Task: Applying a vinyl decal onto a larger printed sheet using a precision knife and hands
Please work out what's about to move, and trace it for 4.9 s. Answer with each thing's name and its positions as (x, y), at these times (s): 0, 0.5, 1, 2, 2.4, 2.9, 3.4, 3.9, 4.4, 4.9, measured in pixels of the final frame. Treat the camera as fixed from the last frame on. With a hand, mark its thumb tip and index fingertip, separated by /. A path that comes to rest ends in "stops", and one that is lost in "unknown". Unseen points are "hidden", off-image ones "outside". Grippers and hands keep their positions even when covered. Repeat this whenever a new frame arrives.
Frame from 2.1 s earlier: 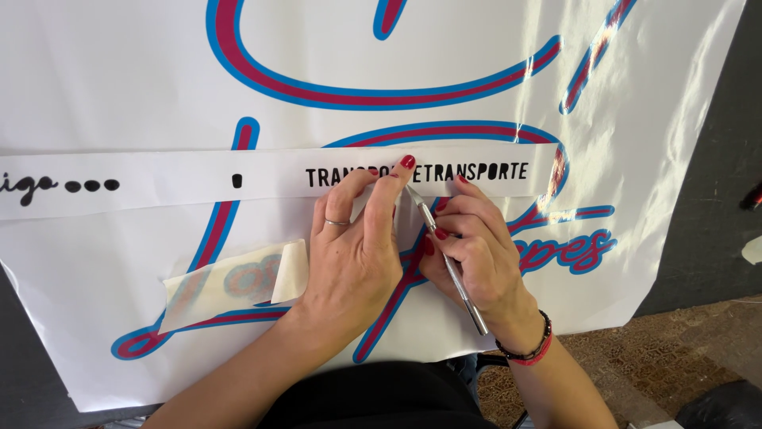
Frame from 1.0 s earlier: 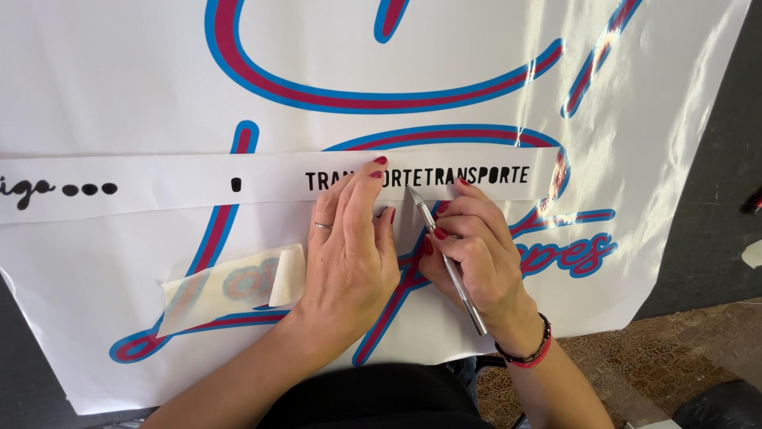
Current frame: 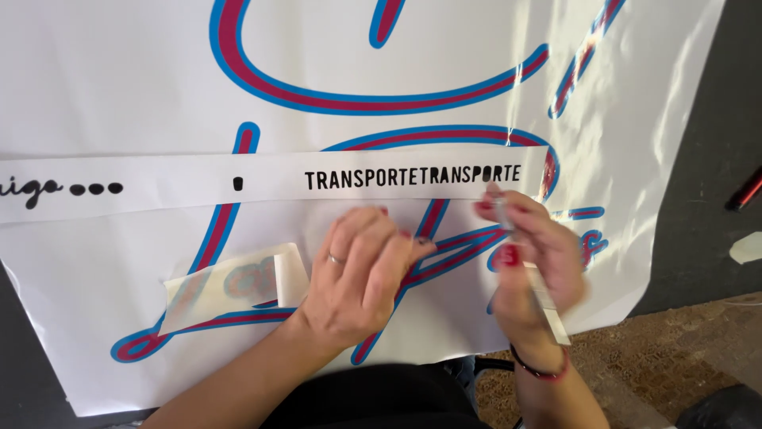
silver precision knife: (530, 268) (535, 374) (546, 369) (541, 349) (500, 347) (504, 345) (535, 340) (512, 339) (534, 329) (760, 347)
left hand: (430, 240)/(404, 235) (430, 288)/(407, 308) (457, 298)/(411, 318) (456, 305)/(416, 303) (385, 237)/(491, 246) (392, 239)/(487, 253) (384, 236)/(495, 258) (379, 236)/(492, 252) (370, 233)/(488, 252) (437, 271)/(446, 276)
right hand: (506, 243)/(508, 219) (466, 332)/(479, 322) (482, 315)/(497, 324) (489, 316)/(502, 318) (485, 301)/(496, 300) (484, 293)/(493, 296) (503, 288)/(516, 297) (498, 293)/(507, 294) (508, 280)/(511, 282) outside

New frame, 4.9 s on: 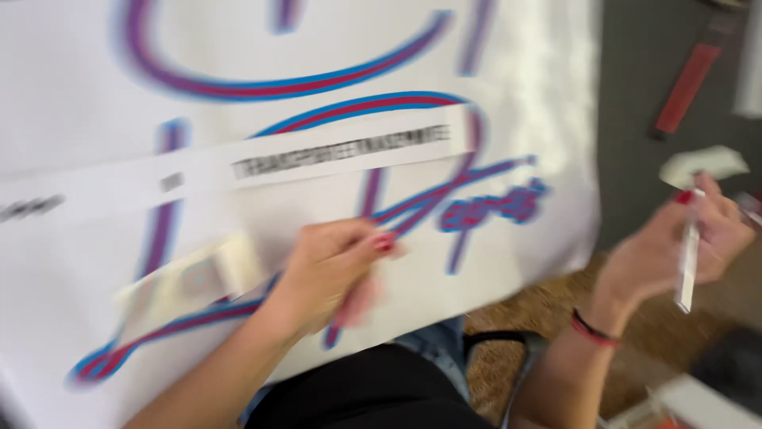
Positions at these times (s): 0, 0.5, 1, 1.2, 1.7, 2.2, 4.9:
silver precision knife: (688, 247) (671, 214) (700, 221) (605, 228) (498, 244) (478, 152) (516, 143)
left hand: (382, 239)/(394, 244) (329, 209)/(311, 259) (382, 242)/(348, 275) (360, 224)/(345, 245) (148, 270)/(150, 259) (344, 247)/(343, 223) outside
right hand: (700, 202)/(688, 213) (673, 184)/(673, 183) (679, 161)/(685, 164) (580, 169)/(597, 162) (480, 206)/(484, 183) (453, 137)/(430, 156) (493, 134)/(475, 142)

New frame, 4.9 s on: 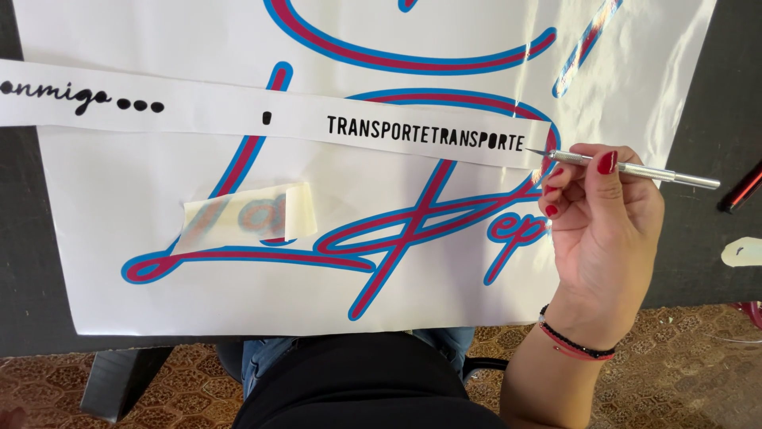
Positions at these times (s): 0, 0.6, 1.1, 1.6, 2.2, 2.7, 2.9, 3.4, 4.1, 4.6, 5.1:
silver precision knife: (623, 168) (690, 112) (520, 53) (493, 21) (483, 21) (482, 21) (480, 22) (477, 21) (478, 22) (482, 22) (505, 19)
left hand: (15, 288)/(21, 262) (155, 277)/(159, 251) (469, 203)/(452, 181) (445, 174)/(438, 159) (448, 187)/(433, 152) (432, 178)/(430, 169) (427, 176)/(431, 166) (426, 175)/(430, 165) (426, 174)/(429, 172) (427, 172)/(430, 170) (428, 179)/(431, 175)
right hand: (604, 154)/(575, 159) (637, 95)/(627, 106) (494, 54)/(484, 84) (474, 57)/(470, 88) (466, 63)/(462, 91) (465, 57)/(469, 96) (463, 59)/(467, 96) (462, 59)/(465, 97) (462, 61)/(465, 97) (467, 58)/(468, 95) (495, 45)/(485, 80)

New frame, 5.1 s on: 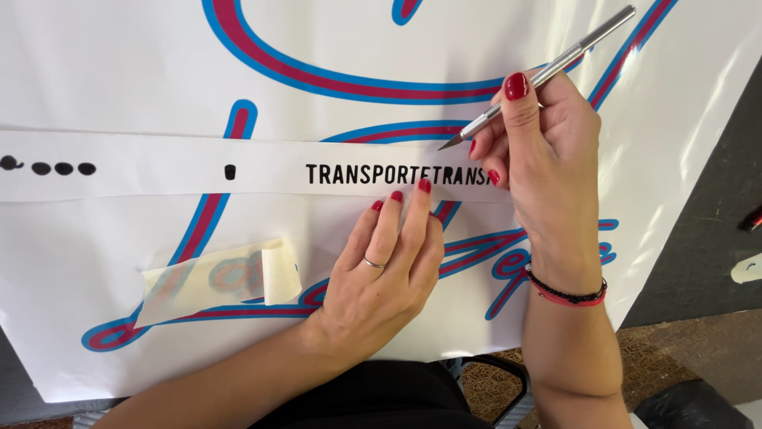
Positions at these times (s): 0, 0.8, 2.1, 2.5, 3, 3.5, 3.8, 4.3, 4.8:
silver precision knife: (538, 77) outside (694, 203) stops
piece of cream transfer tape: (220, 281) (220, 281) (207, 281) (200, 265) (47, 283) outside (286, 401) (348, 335) (383, 182)
left hand: (426, 234)/(429, 224) (429, 263)/(433, 231) (196, 307)/(195, 313) (166, 289)/(162, 285) outside outside outside/(260, 410) (295, 406)/(303, 329) (294, 187)/(269, 234)
right hand: (515, 73)/(497, 108) (757, 77)/(737, 101) (707, 235)/(747, 192) (334, 311)/(316, 276) (315, 318)/(299, 276) (281, 388)/(281, 316) outside/(320, 380) (418, 346)/(433, 345) (457, 183)/(473, 177)

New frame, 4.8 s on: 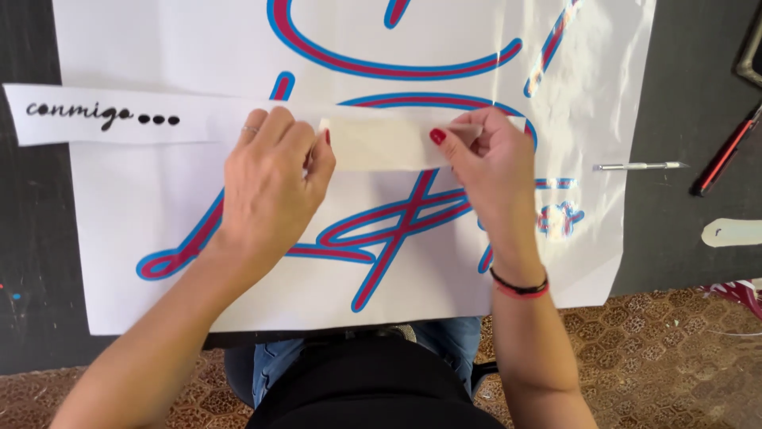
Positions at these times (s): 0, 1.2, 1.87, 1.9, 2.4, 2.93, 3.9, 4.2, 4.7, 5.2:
piece of cream transfer tape: (383, 143) (374, 148) (380, 152) (379, 153) (386, 150) (368, 147) (382, 140) (382, 144) (378, 144) (382, 139)
left hand: (319, 134)/(301, 166) (312, 128)/(303, 162) (408, 197)/(401, 141) (414, 192)/(409, 139) (388, 170)/(382, 123) (316, 161)/(297, 126) (404, 183)/(403, 152) (401, 178)/(403, 150) (395, 174)/(400, 151) (412, 160)/(419, 146)
right hand: (437, 133)/(450, 134) (435, 136)/(448, 146) (434, 141)/(441, 142) (436, 142)/(441, 141) (435, 144)/(440, 145) (435, 145)/(440, 145) (439, 140)/(445, 145) (432, 136)/(434, 139) (440, 142)/(447, 145) (430, 155)/(435, 147)

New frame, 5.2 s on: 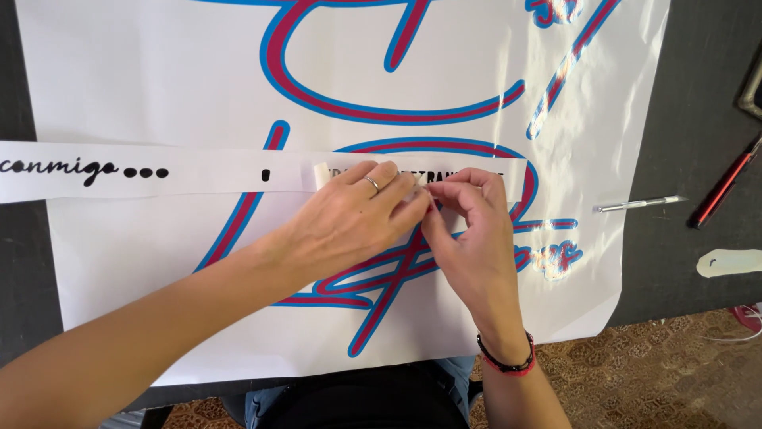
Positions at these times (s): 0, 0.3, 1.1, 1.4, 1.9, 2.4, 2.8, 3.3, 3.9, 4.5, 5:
piece of cream transfer tape: (377, 186) (380, 186) (378, 189) (377, 188) (371, 188) (369, 193) (368, 197) (367, 226) (459, 377) (488, 395) (462, 419)
left hand: (409, 208)/(416, 192) (422, 199)/(419, 189) (398, 213)/(403, 209) (408, 201)/(415, 201) (373, 205)/(405, 185) (342, 205)/(359, 198) (317, 208)/(337, 203) (330, 208)/(319, 208) (384, 353)/(382, 328) (402, 387)/(420, 395) outside
right hand: (427, 204)/(432, 193) (446, 214)/(426, 193) (425, 160)/(455, 156) (425, 210)/(447, 185) (422, 211)/(433, 212) (419, 229)/(421, 227) (420, 232)/(424, 238) (402, 263)/(411, 268) (528, 394)/(533, 387) (549, 399)/(552, 393) (509, 422)/(530, 409)

